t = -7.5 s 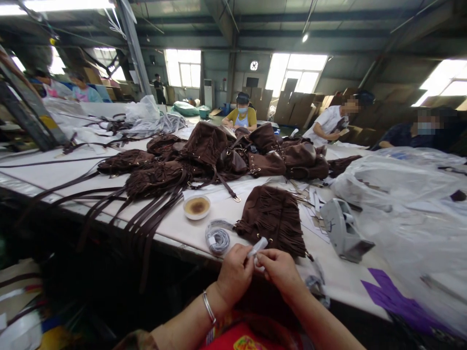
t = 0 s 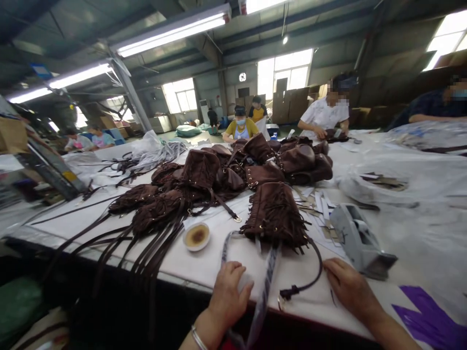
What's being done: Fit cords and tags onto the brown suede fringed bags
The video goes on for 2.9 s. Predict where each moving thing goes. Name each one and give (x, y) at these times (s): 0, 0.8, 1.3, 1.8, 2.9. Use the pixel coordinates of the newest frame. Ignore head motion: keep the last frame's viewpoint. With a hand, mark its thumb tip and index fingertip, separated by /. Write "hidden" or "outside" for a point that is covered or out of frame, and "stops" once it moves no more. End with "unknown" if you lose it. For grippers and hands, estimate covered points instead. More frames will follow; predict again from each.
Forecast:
clear plastic strap sleeve: (252, 316) outside (267, 349) (284, 341) (232, 270)
left hand: (249, 284)/(248, 269) outside unknown
right hand: (327, 271)/(320, 266) (320, 267)/(315, 261) (294, 218)/(291, 218) (293, 253)/(293, 244) outside/(293, 322)

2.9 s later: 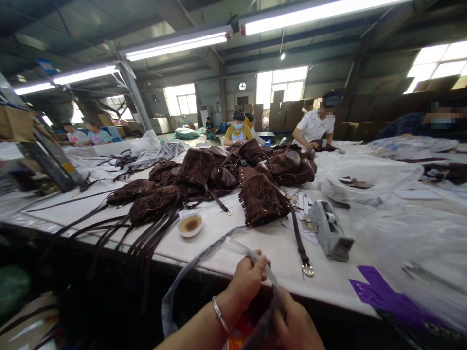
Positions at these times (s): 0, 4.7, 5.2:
clear plastic strap sleeve: (219, 248) hidden (209, 297)
right hand: (272, 306)/(266, 287) (270, 274)/(267, 256) (253, 346)/(248, 320)

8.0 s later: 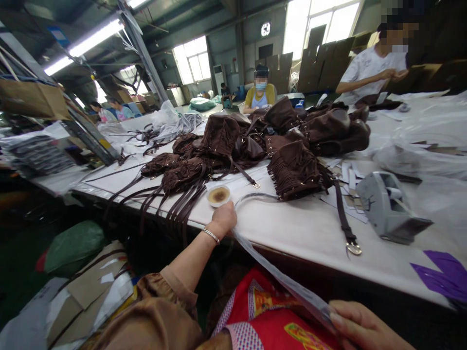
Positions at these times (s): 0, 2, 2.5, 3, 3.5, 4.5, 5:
clear plastic strap sleeve: (269, 267) (191, 237) (191, 254) (189, 248) (188, 249) (187, 235) (245, 241)
left hand: (235, 213)/(233, 209) (260, 247)/(259, 255) (283, 263)/(289, 263) (271, 255)/(278, 260) (277, 255)/(284, 237) unknown

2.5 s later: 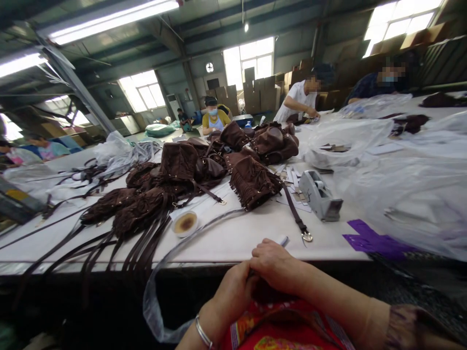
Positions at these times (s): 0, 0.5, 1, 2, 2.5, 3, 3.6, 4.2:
clear plastic strap sleeve: (152, 309) (151, 302) (151, 303) (150, 285) (219, 267) (230, 282) (160, 297) (162, 294)
left hand: (253, 276)/(259, 274) (244, 272)/(252, 275) (250, 270)/(254, 249) unknown
right hand: (257, 270)/(256, 269) (264, 232)/(270, 243) (256, 243)/(260, 264) (284, 214)/(289, 226) unknown

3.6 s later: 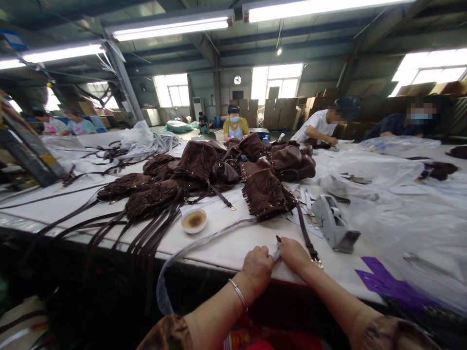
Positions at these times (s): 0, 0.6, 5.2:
clear plastic strap sleeve: (162, 287) (165, 284) (211, 231)
left hand: (269, 263)/(268, 263) (264, 257)/(265, 258) (262, 257)/(261, 254)
right hand: (280, 243)/(278, 248) (275, 250)/(273, 256) (268, 260)/(268, 261)

